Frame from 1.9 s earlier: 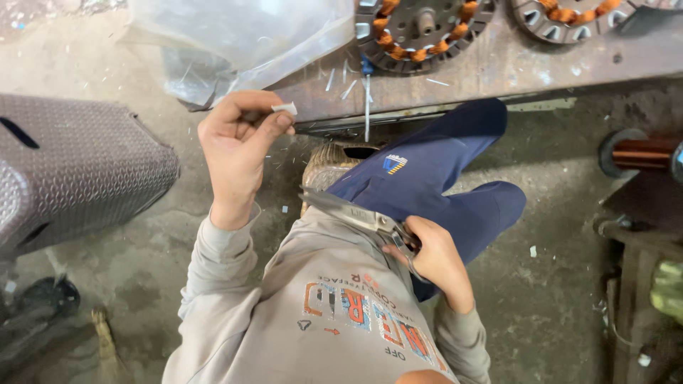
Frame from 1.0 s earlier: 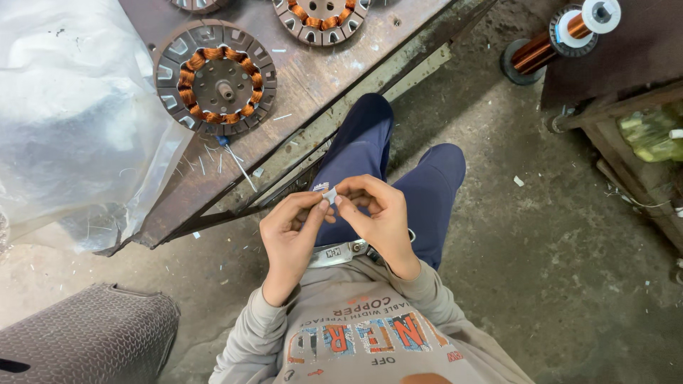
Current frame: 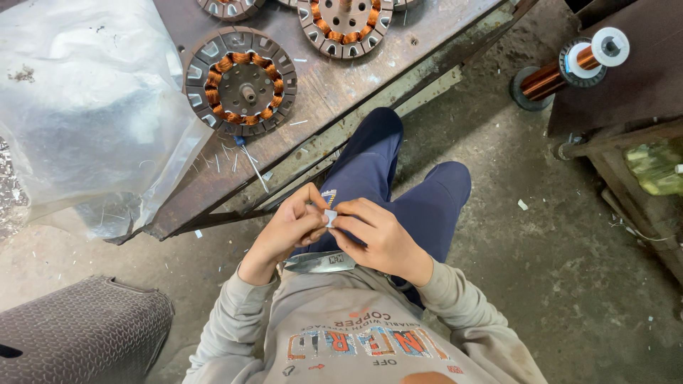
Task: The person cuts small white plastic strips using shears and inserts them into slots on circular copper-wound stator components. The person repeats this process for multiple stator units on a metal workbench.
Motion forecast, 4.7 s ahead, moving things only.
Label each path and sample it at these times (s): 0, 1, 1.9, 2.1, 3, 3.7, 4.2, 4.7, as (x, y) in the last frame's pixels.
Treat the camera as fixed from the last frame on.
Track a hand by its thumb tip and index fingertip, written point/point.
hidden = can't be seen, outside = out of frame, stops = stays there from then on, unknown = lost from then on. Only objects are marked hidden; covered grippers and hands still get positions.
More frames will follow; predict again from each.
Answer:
large metal shears: (335, 260) (335, 260) (345, 264) (342, 268) (197, 235) (221, 247) (218, 242) (208, 248)
small white plastic strip: hidden hidden hidden hidden hidden hidden (125, 216) (150, 233)
left hand: (324, 219)/(321, 210) (348, 229)/(348, 206) (129, 219)/(126, 200) (126, 188)/(123, 181) (182, 138)/(174, 137) (154, 163)/(149, 153) (137, 213)/(115, 210) (164, 231)/(150, 218)
right hand: (333, 232)/(333, 221) outside (405, 273)/(397, 253) (405, 274)/(390, 250) (251, 248)/(261, 241) (254, 256)/(255, 236) (248, 257)/(255, 240) (256, 255)/(256, 242)

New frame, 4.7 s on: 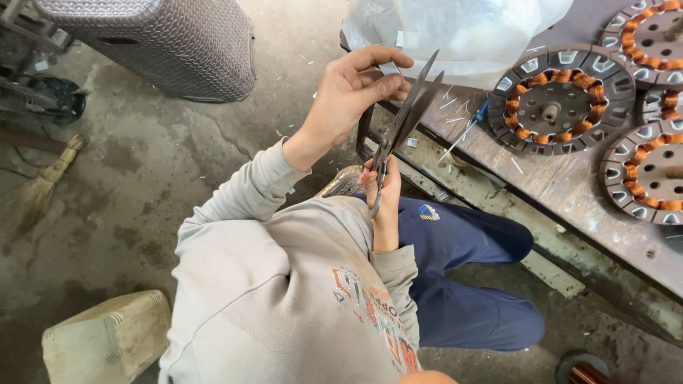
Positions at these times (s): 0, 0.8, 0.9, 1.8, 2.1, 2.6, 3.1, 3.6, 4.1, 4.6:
small white plastic strip: (390, 69) (395, 77) (397, 72) (424, 74) (431, 67) (434, 80) (429, 81) (435, 77) (429, 68) (430, 78)
left hand: (397, 83)/(403, 64) (400, 72)/(404, 63) (402, 83)/(403, 62) (425, 74)/(430, 60) (432, 75)/(435, 52) (425, 83)/(426, 69) (422, 87)/(420, 76) (432, 83)/(444, 43) (427, 84)/(440, 53) (432, 78)/(435, 63)
right hand: (371, 171)/(370, 161) (366, 165)/(372, 157) (368, 166)/(373, 156) (355, 168)/(365, 149) (364, 171)/(368, 144) (354, 165)/(371, 177) (359, 159)/(370, 172) (365, 164)/(372, 163) stops

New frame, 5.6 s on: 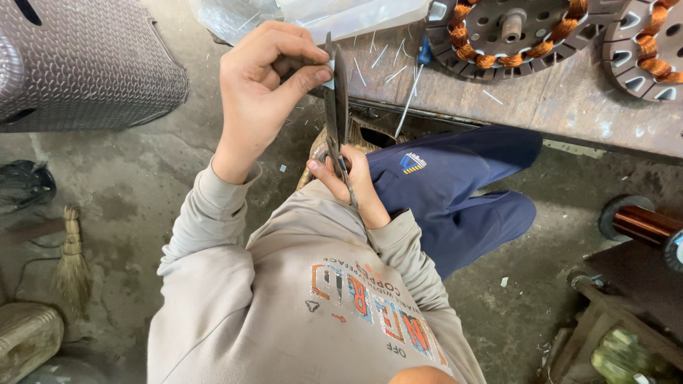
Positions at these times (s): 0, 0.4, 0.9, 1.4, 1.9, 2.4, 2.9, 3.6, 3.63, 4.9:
large metal shears: (335, 124) (334, 118) (335, 112) (389, 236) (386, 227) stops
small white plastic strip: (330, 73) (330, 69) (335, 67) (356, 104) (448, 189) (462, 194) (461, 194) (455, 192) (456, 195) (458, 200)
left hand: (324, 72)/(317, 56) (328, 67)/(321, 51) (337, 63)/(327, 48) (351, 116)/(341, 76) (432, 196)/(440, 175) (448, 194)/(458, 183) (452, 191)/(459, 183) (448, 187)/(456, 183) (448, 190)/(456, 185) (448, 200)/(440, 193)
right hand: (310, 164)/(333, 174) (310, 163)/(327, 168) (307, 164)/(325, 170) (397, 282)/(418, 272) (455, 201)/(460, 193) (461, 208)/(471, 200) (462, 204)/(470, 199) stops

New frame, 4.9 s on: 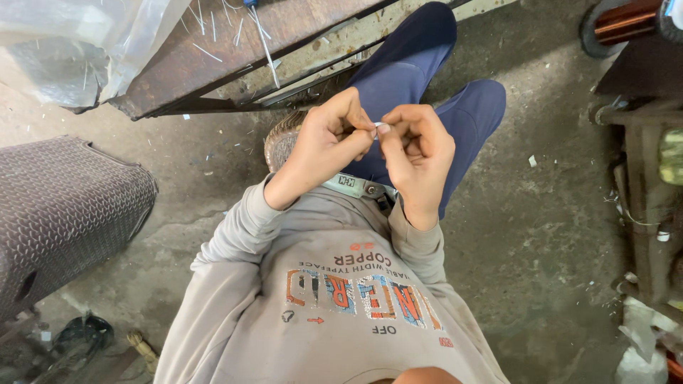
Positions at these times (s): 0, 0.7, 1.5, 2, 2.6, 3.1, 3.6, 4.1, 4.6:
small white plastic strip: (379, 127) (275, 146) (240, 127) (195, 81) (201, 69) (202, 72) (196, 65) (198, 69) (197, 58)
left hand: (372, 133)/(359, 131) (278, 157)/(258, 161) (234, 122)/(224, 121) (191, 90)/(178, 68) (200, 81)/(184, 70) (198, 84)/(182, 74) (194, 86)/(181, 77) (197, 82)/(178, 66) (206, 85)/(185, 73)
right hand: (383, 125)/(387, 119) (292, 144)/(278, 133) (249, 136)/(233, 117) (206, 88)/(198, 71) (210, 74)/(205, 59) (218, 78)/(205, 63) (217, 76)/(202, 60) (213, 65)/(200, 55) (213, 78)/(203, 58)

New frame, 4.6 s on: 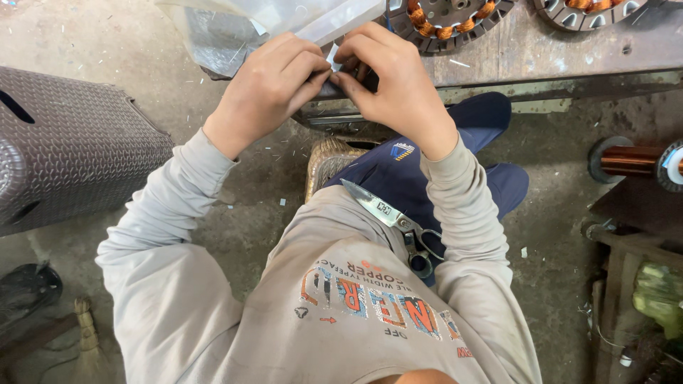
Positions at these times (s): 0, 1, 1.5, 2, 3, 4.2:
small white plastic strip: (333, 58) (338, 78) (337, 77) (335, 83) (326, 71) hidden
left hand: (324, 81)/(318, 66) (326, 79)/(321, 66) (327, 83)/(332, 59) (323, 76)/(314, 72) (321, 71)/(319, 59) (312, 73)/(313, 63)
right hand: (338, 78)/(342, 60) (349, 70)/(347, 60) (346, 91)/(349, 66) (348, 100)/(342, 70) (334, 78)/(339, 67) (335, 78)/(337, 71)

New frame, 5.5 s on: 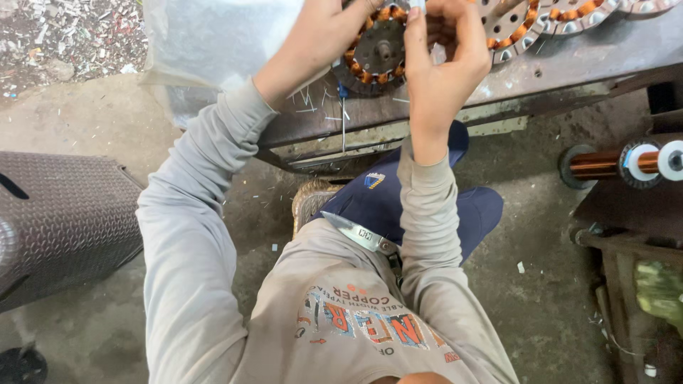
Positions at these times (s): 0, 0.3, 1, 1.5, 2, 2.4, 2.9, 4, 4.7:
small white plastic strip: (417, 6) (419, 25) (426, 39) (431, 49) (426, 63) (435, 68) (436, 54) (434, 95) hidden
copper-wound circular stator: (379, 48) (394, 38) (430, 38) (432, 38) (422, 51) (427, 57) (428, 51) (424, 63) (406, 34)
left hand: outside/(381, 1) (391, 10)/outside (405, 34)/(412, 17) (398, 43)/(403, 26) (400, 66)/(398, 39) (420, 79)/(420, 36) (421, 69)/(423, 33) (427, 109)/(431, 71) (404, 23)/outside
right hand: (417, 7)/(425, 10) (416, 28)/(427, 26) (432, 50)/(447, 36) (414, 56)/(445, 44) (424, 73)/(445, 51) (433, 78)/(447, 58) (436, 71)/(450, 55) (424, 103)/(446, 73) (456, 214)/(462, 205)

